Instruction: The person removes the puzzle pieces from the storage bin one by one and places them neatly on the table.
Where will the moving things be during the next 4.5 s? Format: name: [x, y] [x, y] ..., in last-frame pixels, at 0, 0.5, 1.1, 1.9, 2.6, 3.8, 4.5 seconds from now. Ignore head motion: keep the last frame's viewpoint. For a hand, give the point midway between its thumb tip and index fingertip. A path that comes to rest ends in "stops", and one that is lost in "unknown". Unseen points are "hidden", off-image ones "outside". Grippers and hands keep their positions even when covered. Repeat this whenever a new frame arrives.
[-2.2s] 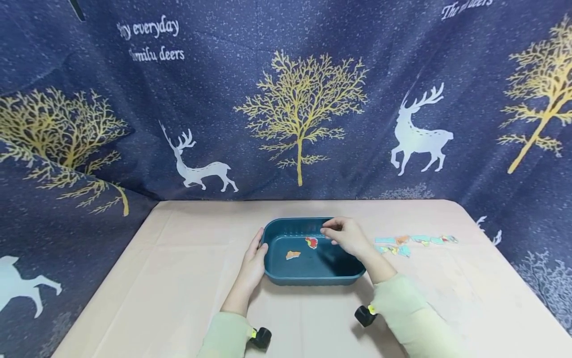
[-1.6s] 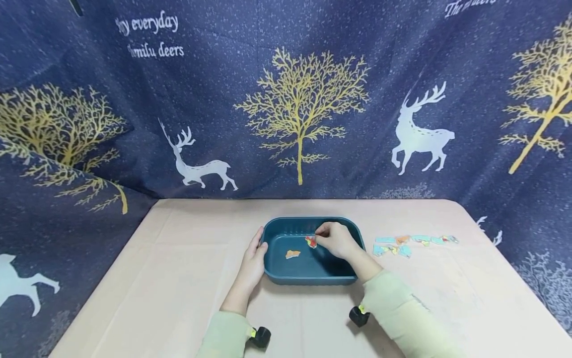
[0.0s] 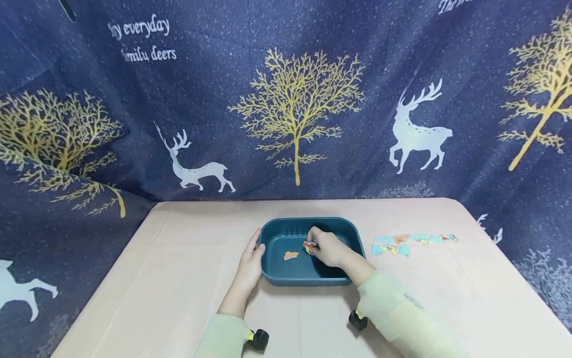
red and yellow puzzle piece: [309, 247] [316, 241] [343, 230] [384, 227] [412, 229] [420, 246] [419, 247]
right hand: [308, 247] [313, 238] [341, 226] [386, 220] [418, 224] [428, 245] [430, 242]

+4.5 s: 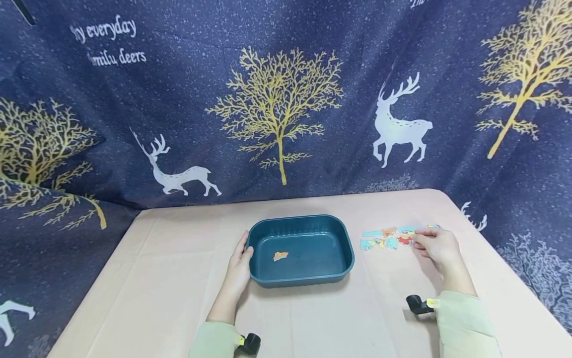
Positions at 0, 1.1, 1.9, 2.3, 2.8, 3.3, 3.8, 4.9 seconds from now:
right hand: [416, 235] [384, 215] [339, 216] [319, 222] [299, 231] [284, 239] [280, 250] [282, 260]

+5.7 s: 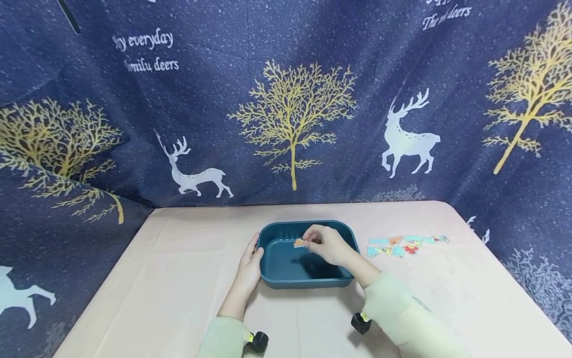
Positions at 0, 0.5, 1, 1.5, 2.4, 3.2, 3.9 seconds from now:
orange puzzle piece: [301, 243] [319, 236] [341, 231] [358, 230] [388, 243] [420, 244] [427, 247]
right hand: [303, 243] [323, 237] [345, 231] [364, 232] [393, 238] [427, 241] [434, 245]

